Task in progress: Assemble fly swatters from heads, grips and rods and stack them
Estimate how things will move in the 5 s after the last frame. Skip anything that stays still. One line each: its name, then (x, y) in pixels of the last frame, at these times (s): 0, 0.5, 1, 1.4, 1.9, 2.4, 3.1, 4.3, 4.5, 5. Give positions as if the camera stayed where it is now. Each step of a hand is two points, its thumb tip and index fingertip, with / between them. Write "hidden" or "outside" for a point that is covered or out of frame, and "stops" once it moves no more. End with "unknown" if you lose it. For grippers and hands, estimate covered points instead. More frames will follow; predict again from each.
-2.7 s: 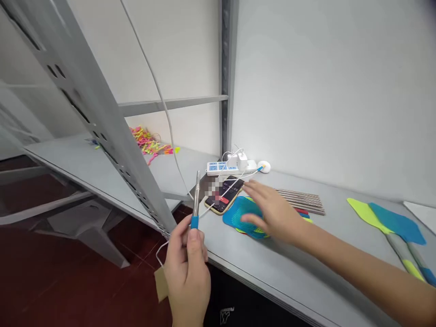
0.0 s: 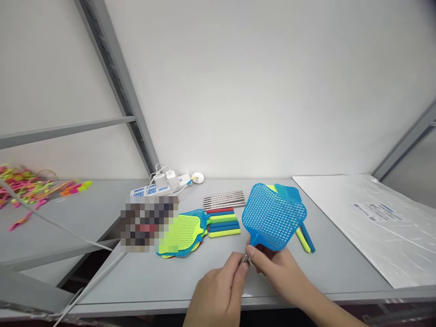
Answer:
telescopic rod with blue grip: (243, 262) (235, 236) (219, 237) (202, 261) (240, 236) (273, 224) (277, 236) (237, 249) (221, 258) (219, 259)
blue swatter head: (273, 216) (374, 185) (391, 208) (369, 218) (397, 192) (430, 181) (402, 208) (345, 217) (305, 228) (304, 220)
left hand: (245, 264)/(249, 280) (181, 266)/(179, 268) (172, 246)/(173, 237) (210, 243)/(230, 249) (175, 238)/(193, 243) (210, 224)/(228, 224) (188, 244)/(208, 249) (193, 248)/(211, 254) (205, 251)/(225, 257) (197, 250)/(212, 257)
right hand: (247, 243)/(250, 254) (326, 192)/(336, 213) (305, 212)/(295, 222) (291, 229)/(278, 240) (359, 199)/(356, 204) (303, 212)/(293, 218) (297, 227)/(286, 226) (301, 213)/(275, 217) (260, 228)/(232, 227) (290, 221)/(268, 210)

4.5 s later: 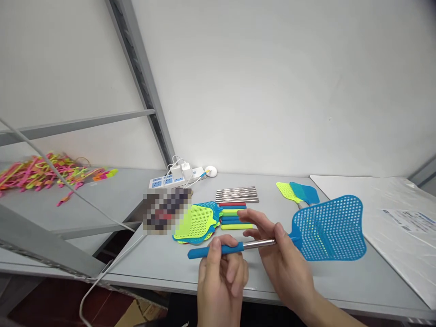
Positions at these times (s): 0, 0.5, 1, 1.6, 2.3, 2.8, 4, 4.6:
telescopic rod with blue grip: (237, 248) (236, 249) (302, 218) (308, 230) (301, 229) (297, 222) stops
blue swatter head: (329, 229) (327, 220) (326, 158) (279, 187) stops
lime green grip: (237, 227) (237, 227) (237, 227) (237, 227) (236, 227) (242, 235) (242, 244) (224, 241)
steel telescopic rod: hidden hidden hidden hidden hidden (236, 190) (341, 203) (326, 242)
left hand: (220, 240)/(239, 249) (211, 238)/(226, 247) (275, 256)/(301, 277) (239, 242)/(244, 244) (242, 235)/(246, 234) (246, 248)/(247, 244) (240, 245)/(246, 263) (224, 235)/(226, 241)
right hand: (276, 224)/(247, 220) (310, 220)/(286, 207) (296, 207)/(289, 200) (290, 203)/(292, 203) (281, 197)/(285, 198) (230, 188)/(230, 191) (435, 157)/(373, 222) (396, 224)/(371, 260)

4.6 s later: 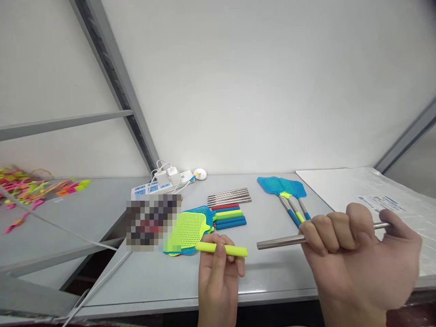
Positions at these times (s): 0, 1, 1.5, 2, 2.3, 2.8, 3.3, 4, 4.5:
lime green grip: (222, 249) (253, 277) (257, 273) (232, 291) (209, 297) (186, 282) (126, 270) (147, 264) (166, 258)
steel telescopic rod: (324, 235) (352, 240) (308, 234) (283, 248) (249, 248) (215, 236) (142, 225) (165, 226) (180, 224)
lime green swatter head: (186, 230) (186, 230) (186, 230) (186, 230) (186, 230) (186, 230) (181, 237) (195, 243) (209, 225)
left hand: (221, 241)/(224, 248) (265, 281)/(262, 273) (260, 266)/(271, 293) (209, 256)/(250, 269) (191, 263)/(229, 259) (185, 270)/(209, 270) (137, 254)/(143, 251) (159, 251)/(165, 247) (175, 244)/(180, 247)
right hand: (384, 210)/(366, 247) outside/(399, 250) (326, 203)/(317, 238) (291, 214)/(288, 266) (249, 215)/(250, 266) (207, 211)/(213, 252) (173, 254)/(184, 220) (207, 255)/(198, 241) (225, 230)/(216, 227)

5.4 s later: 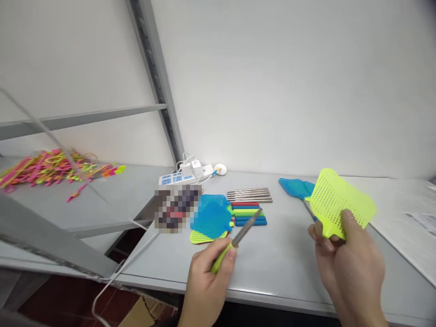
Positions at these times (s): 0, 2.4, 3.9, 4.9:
lime green grip: (222, 258) (245, 261) (92, 272) (240, 267)
steel telescopic rod: (244, 231) (303, 266) (305, 257) (392, 261)
lime green swatter head: (340, 203) (411, 279) hidden outside
left hand: (233, 248)/(236, 254) (209, 256)/(271, 251) (139, 257)/(165, 257) (251, 256)/(260, 262)
right hand: (345, 213)/(333, 213) (342, 257)/(324, 257) outside (307, 260)/(297, 256)

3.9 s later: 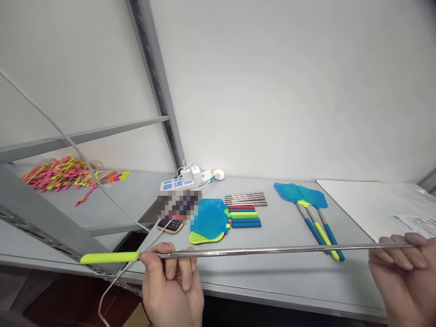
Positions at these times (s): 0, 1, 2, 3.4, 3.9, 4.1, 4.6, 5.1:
lime green grip: (110, 258) (229, 262) (192, 253) (253, 261) (278, 255) (288, 253) (311, 249) (307, 241)
steel telescopic rod: (286, 250) (355, 251) (316, 251) (297, 248) (293, 209) (288, 206) stops
lime green swatter head: hidden outside outside (373, 238) (281, 191) (278, 193) stops
left hand: (146, 250)/(167, 250) (241, 250)/(250, 256) (201, 246)/(212, 249) (277, 260)/(281, 254) (270, 228)/(273, 239) (267, 222)/(271, 229) (243, 220)/(245, 225) (240, 235)/(238, 223)
right hand: (427, 232)/(418, 246) (291, 255)/(283, 252) (311, 251)/(305, 247) (297, 244)/(288, 244) (293, 210)/(290, 206) (288, 208)/(286, 204) (270, 193)/(270, 192) (244, 191)/(242, 195)

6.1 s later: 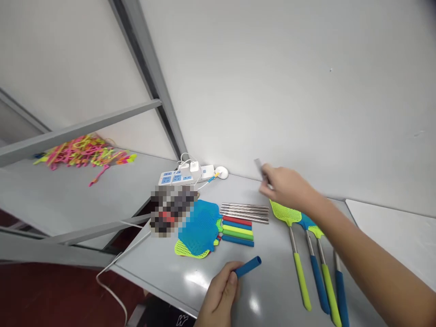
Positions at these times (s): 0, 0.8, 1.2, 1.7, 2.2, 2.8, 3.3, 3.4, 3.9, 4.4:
blue grip: (245, 268) (212, 279) (215, 281) (208, 282) (188, 289) (142, 285) (153, 273) (156, 272) (242, 269) (303, 275)
steel telescopic rod: (264, 173) (284, 259) (255, 261) (248, 265) (204, 251) (167, 239) (167, 238) (168, 236) (252, 245) (328, 270)
blue swatter head: (199, 230) (199, 230) (199, 230) (199, 230) (199, 230) (199, 230) (196, 233) (195, 232) (376, 292) outside
left hand: (235, 271)/(243, 273) (203, 276)/(220, 294) (205, 284)/(219, 288) (213, 277)/(220, 282) (201, 269)/(206, 295) (151, 260)/(167, 259) (161, 253)/(169, 254) (164, 252)/(171, 253) (257, 263)/(250, 275) (312, 280)/(306, 286)
right hand: (267, 187)/(268, 188) (280, 253)/(265, 262) (235, 275)/(231, 266) (278, 234)/(264, 265) (254, 234)/(234, 267) (187, 238)/(194, 220) (183, 258)/(188, 234) (188, 254)/(188, 234) (404, 304)/(373, 304) (416, 326)/(391, 307)

